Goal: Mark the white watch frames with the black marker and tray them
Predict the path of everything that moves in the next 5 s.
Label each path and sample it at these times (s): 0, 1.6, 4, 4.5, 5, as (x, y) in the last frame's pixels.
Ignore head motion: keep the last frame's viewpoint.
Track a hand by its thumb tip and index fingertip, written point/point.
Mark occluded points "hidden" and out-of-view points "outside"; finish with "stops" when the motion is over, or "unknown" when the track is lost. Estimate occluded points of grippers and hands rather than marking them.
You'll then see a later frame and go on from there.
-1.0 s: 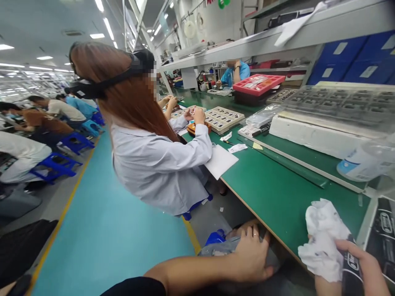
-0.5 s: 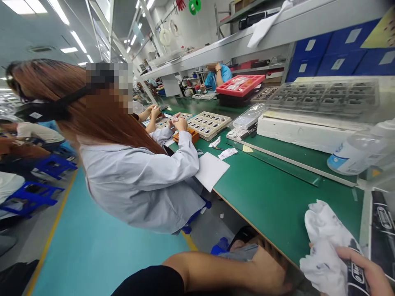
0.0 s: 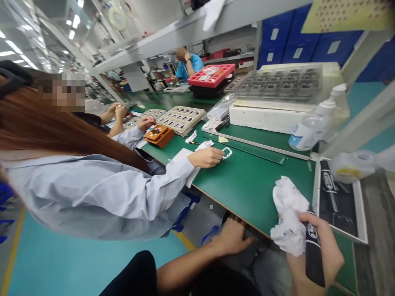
black marker: (314, 249) (310, 256) hidden (295, 249) (294, 250)
small stained white cloth: (289, 234) (287, 247) hidden (268, 223) (267, 224)
white watch frame: (226, 152) (250, 173) (264, 198) stops
right hand: (284, 220)/(295, 216) (281, 224)/(282, 204) unknown

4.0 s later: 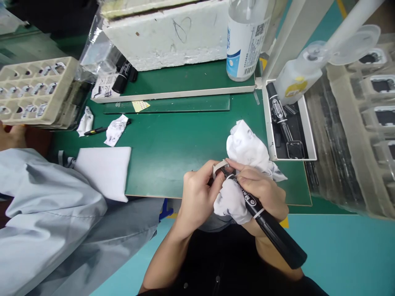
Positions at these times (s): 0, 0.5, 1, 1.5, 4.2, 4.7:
black marker: hidden (269, 220) (269, 221) (274, 215) hidden (261, 229)
left hand: (224, 170)/(228, 173) (224, 171)/(228, 175) (225, 171)/(228, 176) (229, 175)/(226, 180) (234, 173)/(231, 180) (235, 174)/(231, 182)

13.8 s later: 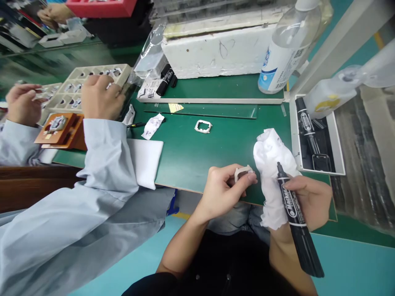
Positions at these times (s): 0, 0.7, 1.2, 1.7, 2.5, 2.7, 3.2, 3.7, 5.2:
black marker: hidden hidden (295, 208) (301, 208) (307, 214) (312, 216) (329, 221) hidden (299, 216)
small stained white cloth: hidden hidden (269, 198) (277, 202) (280, 203) (285, 206) (302, 218) hidden (275, 209)
white watch frame: (244, 173) (236, 173) (235, 172) (250, 201) (258, 225) (262, 223) (263, 210) (242, 180) (237, 178)
left hand: (259, 176)/(254, 183) (252, 167)/(247, 176) (251, 167)/(246, 177) (269, 205)/(269, 209) (264, 219)/(274, 213) (270, 221)/(278, 215) (280, 215)/(281, 218) (259, 178)/(257, 185) (257, 173)/(250, 184)

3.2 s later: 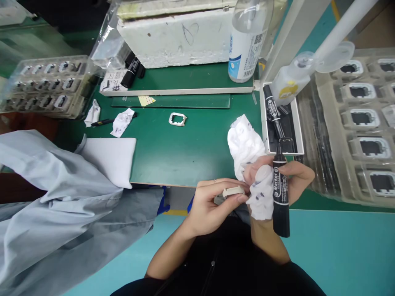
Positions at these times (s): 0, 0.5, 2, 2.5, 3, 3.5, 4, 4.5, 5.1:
black marker: (281, 192) hidden (257, 192) (291, 156) (326, 119) (360, 82) (349, 70) (339, 69) (255, 143)
small stained white cloth: (261, 193) hidden (239, 189) (268, 152) (297, 115) (326, 79) (316, 80) (309, 79) (239, 134)
white watch frame: (233, 192) (214, 168) (209, 165) (209, 166) (211, 166) (214, 170) (219, 173) (218, 172) (215, 147)
left hand: (248, 194)/(249, 197) (229, 163)/(230, 170) (226, 158)/(223, 170) (224, 160)/(223, 170) (225, 162)/(225, 170) (227, 166)/(229, 175) (225, 170)/(228, 181) (227, 169)/(229, 180) (229, 143)/(233, 150)

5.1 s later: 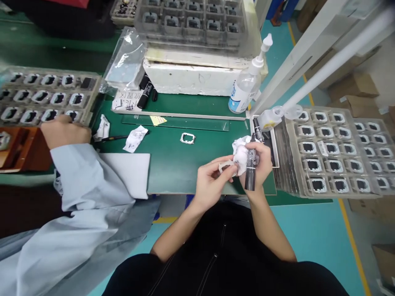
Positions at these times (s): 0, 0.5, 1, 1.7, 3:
black marker: (251, 164) (256, 171) (264, 172) hidden (249, 177)
small stained white cloth: (241, 158) (242, 166) (252, 167) hidden (236, 170)
white watch frame: (227, 167) (235, 180) (234, 181) (221, 166) (220, 167)
left hand: (237, 166)/(238, 169) (235, 179)/(243, 173) (241, 180)/(244, 177) (232, 163)/(230, 167) (230, 164)/(229, 169)
right hand: (240, 155)/(245, 146) (241, 163)/(244, 156) (252, 158)/(257, 160) unknown

